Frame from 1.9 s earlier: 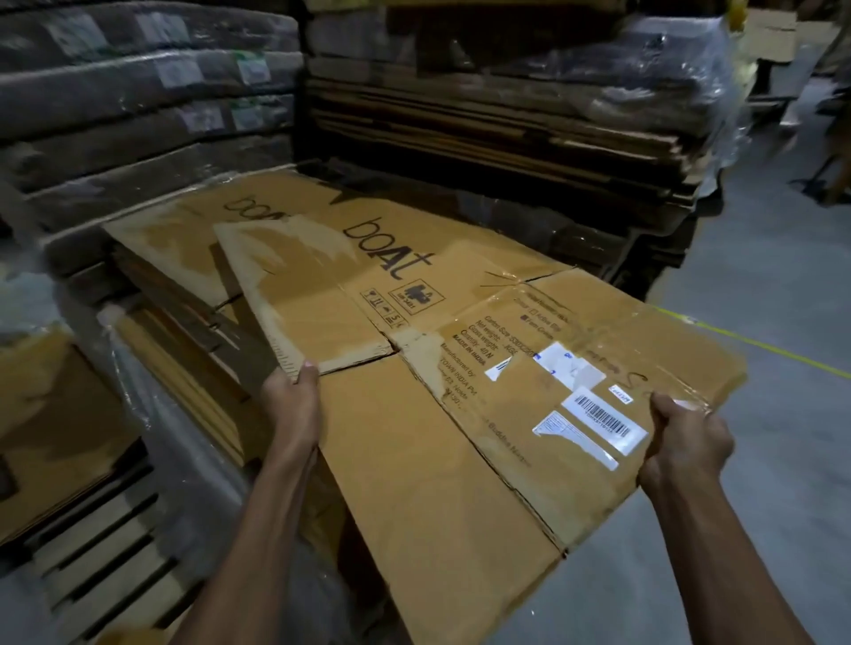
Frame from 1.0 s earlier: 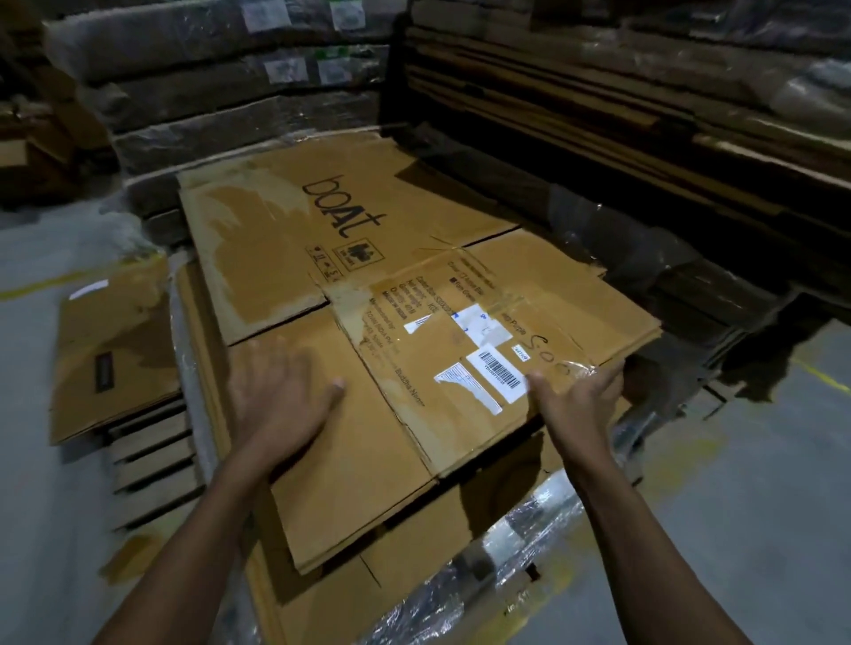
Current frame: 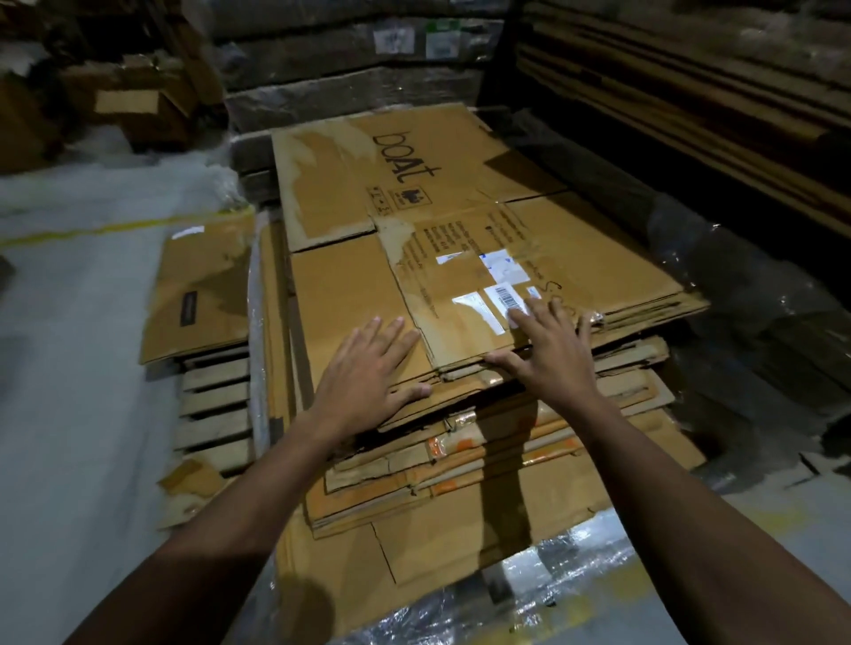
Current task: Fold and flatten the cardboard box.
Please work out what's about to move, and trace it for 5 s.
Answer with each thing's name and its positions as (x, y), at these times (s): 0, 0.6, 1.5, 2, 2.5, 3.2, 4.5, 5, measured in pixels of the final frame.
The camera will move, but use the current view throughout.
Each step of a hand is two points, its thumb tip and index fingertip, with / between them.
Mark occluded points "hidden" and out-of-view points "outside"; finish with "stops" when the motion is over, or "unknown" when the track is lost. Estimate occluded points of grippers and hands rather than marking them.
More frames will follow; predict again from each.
flattened boAt carton with barcode labels and torn patches: (432, 239) (417, 249) hidden hidden hidden hidden hidden hidden
left hand: (432, 384)/(414, 322) (463, 411)/(455, 370) outside unknown
right hand: (487, 349)/(510, 304) (540, 441)/(568, 421) unknown

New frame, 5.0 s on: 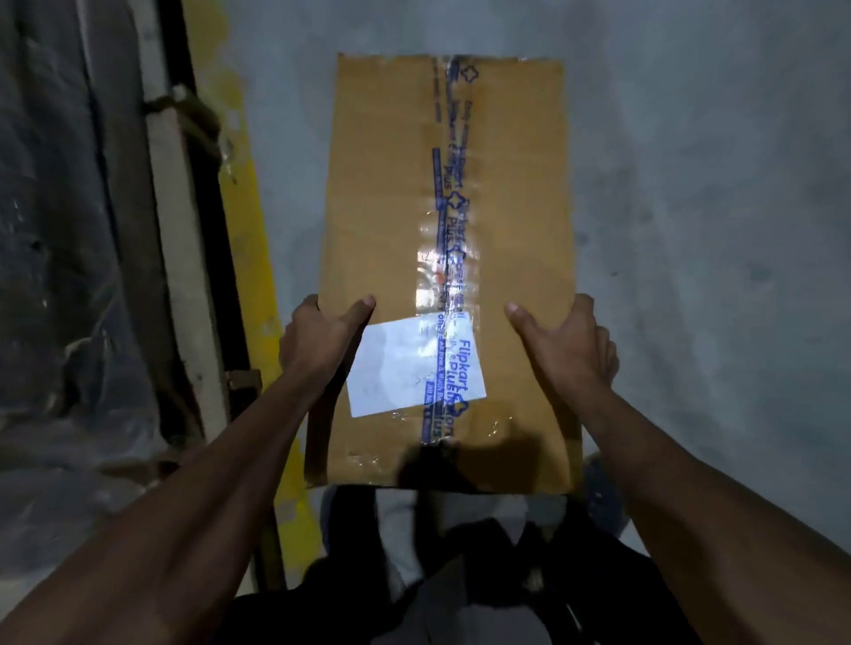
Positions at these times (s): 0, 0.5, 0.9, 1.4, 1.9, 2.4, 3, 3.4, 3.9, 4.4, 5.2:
brown cardboard box with blue Flipkart tape: (448, 273) (437, 272) (431, 292) (431, 288) (436, 412) (431, 613) (430, 504) (419, 508) (415, 497) outside (471, 360)
left hand: (372, 289)/(333, 300) (363, 295)/(323, 293) (383, 436)/(341, 373) (379, 457)/(345, 387) (342, 478)/(289, 387) (144, 621)/(51, 463) outside/(104, 549) (281, 626)/(127, 529) (248, 616)/(91, 510) outside/(30, 434) (384, 489)/(352, 428)
right hand: (513, 300)/(566, 303) (494, 297)/(553, 285) (489, 433)/(536, 378) (487, 465)/(530, 398) (537, 480)/(601, 403) outside/(839, 495) (680, 290)/outside outside/(700, 492) outside/(726, 580) outside (545, 470)/(619, 406)

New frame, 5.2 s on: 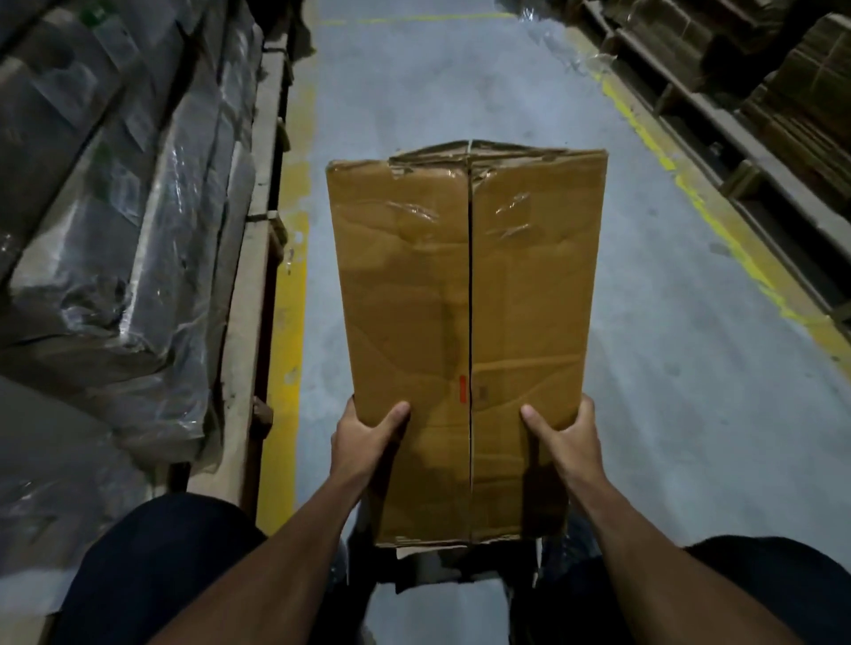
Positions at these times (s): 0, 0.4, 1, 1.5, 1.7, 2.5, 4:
brown cardboard box with blue Flipkart tape: (468, 346) (465, 335) (446, 372) (445, 368) (446, 365) (429, 369) (457, 369)
left hand: (410, 397)/(377, 395) (403, 355)/(375, 370) (394, 383)/(355, 355) (456, 404)/(437, 391) (447, 390)/(412, 382) (363, 404)/(341, 394) (359, 403)/(346, 415)
right hand: (517, 401)/(566, 386) (509, 372)/(557, 370) (490, 384)/(533, 371) (493, 386)/(533, 373) (493, 387)/(533, 374) (491, 386)/(532, 373) (573, 364)/(571, 320)

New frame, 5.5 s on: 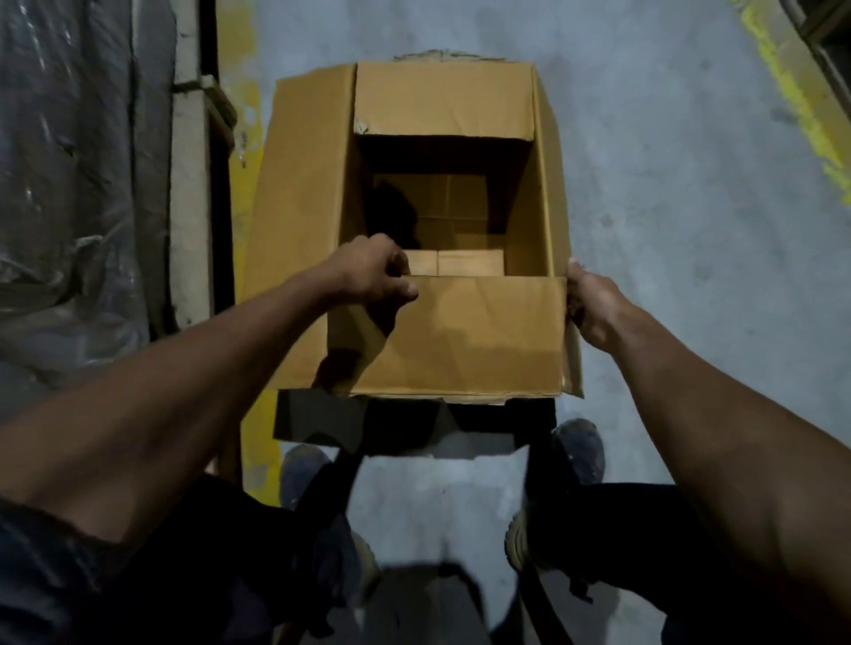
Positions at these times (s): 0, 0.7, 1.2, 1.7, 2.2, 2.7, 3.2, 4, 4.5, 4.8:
brown cardboard box with blue Flipkart tape: (439, 239) (436, 276) (427, 317) (436, 326) (437, 274) (434, 245) (433, 251) (427, 266) (427, 280) (429, 278)
left hand: (418, 288)/(408, 289) (437, 434)/(411, 408) (420, 492)/(391, 467) (417, 259)/(421, 286) (411, 140)/(413, 167) (431, 62)/(422, 70) (438, 119)/(424, 98) (365, 180)/(350, 153) (330, 315)/(307, 301) (330, 314)/(321, 314)
right hand: (566, 259)/(545, 285) (541, 340)/(544, 339) (528, 405)/(535, 399) (524, 290)/(555, 279) (523, 230)/(536, 227) (521, 231)/(534, 225) (521, 233)/(537, 222) (523, 242)/(541, 233) (526, 315)/(541, 310) (525, 314)/(530, 311)

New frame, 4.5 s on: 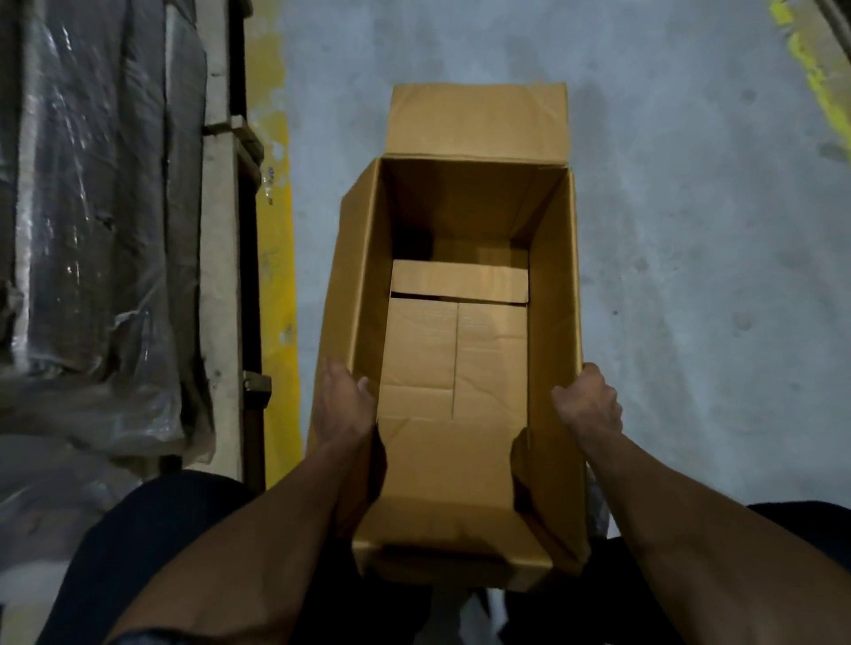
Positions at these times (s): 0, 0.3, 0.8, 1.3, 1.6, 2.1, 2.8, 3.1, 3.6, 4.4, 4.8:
brown cardboard box with blue Flipkart tape: (459, 346) (461, 344) (473, 344) (490, 397) (525, 373) (519, 350) (506, 331) (533, 288) hidden hidden hidden
left hand: (360, 381)/(337, 364) (360, 379)/(351, 376) (342, 352)/(340, 349) (315, 385)/(308, 378) (361, 374)/(301, 299) (548, 481)/(536, 418) (552, 481)/(513, 480) (543, 434)/(516, 426) unknown
right hand: (562, 386)/(576, 380) (561, 385)/(565, 380) (620, 362)/(619, 369) (689, 420)/(682, 428) (734, 406)/(733, 413) (770, 383)/(785, 387) (745, 363)/(750, 331) (724, 355)/(725, 333) unknown

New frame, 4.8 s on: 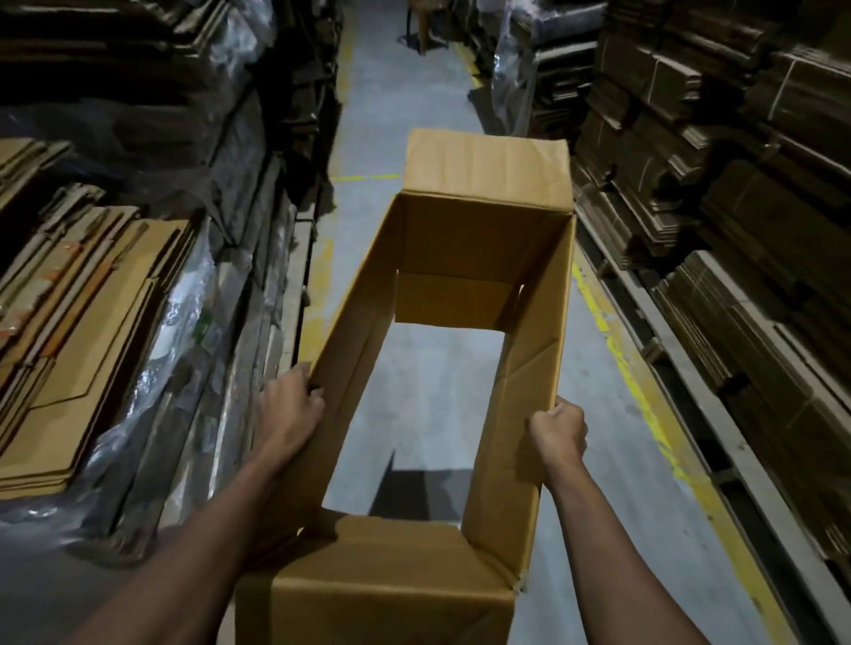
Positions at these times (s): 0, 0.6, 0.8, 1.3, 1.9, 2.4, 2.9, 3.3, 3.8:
brown cardboard box with blue Flipkart tape: (425, 392) (487, 425) (484, 428) (548, 311) (440, 282) (421, 288) (424, 290) (450, 301) (502, 337)
left hand: (315, 389)/(316, 375) (418, 486)/(395, 442) (460, 524)/(424, 431) (434, 464)/(433, 423) (432, 313)/(412, 313) (382, 263)/(380, 278) (374, 257)/(380, 274) (392, 292)/(395, 300) (490, 367)/(503, 369)
right hand: (542, 419)/(536, 413) (577, 384)/(599, 369) (577, 388)/(606, 380) (530, 357)/(548, 344) (529, 418)/(545, 427) (517, 355)/(517, 358) (493, 317)/(500, 318) (503, 309)/(520, 300) (546, 311)/(557, 303)

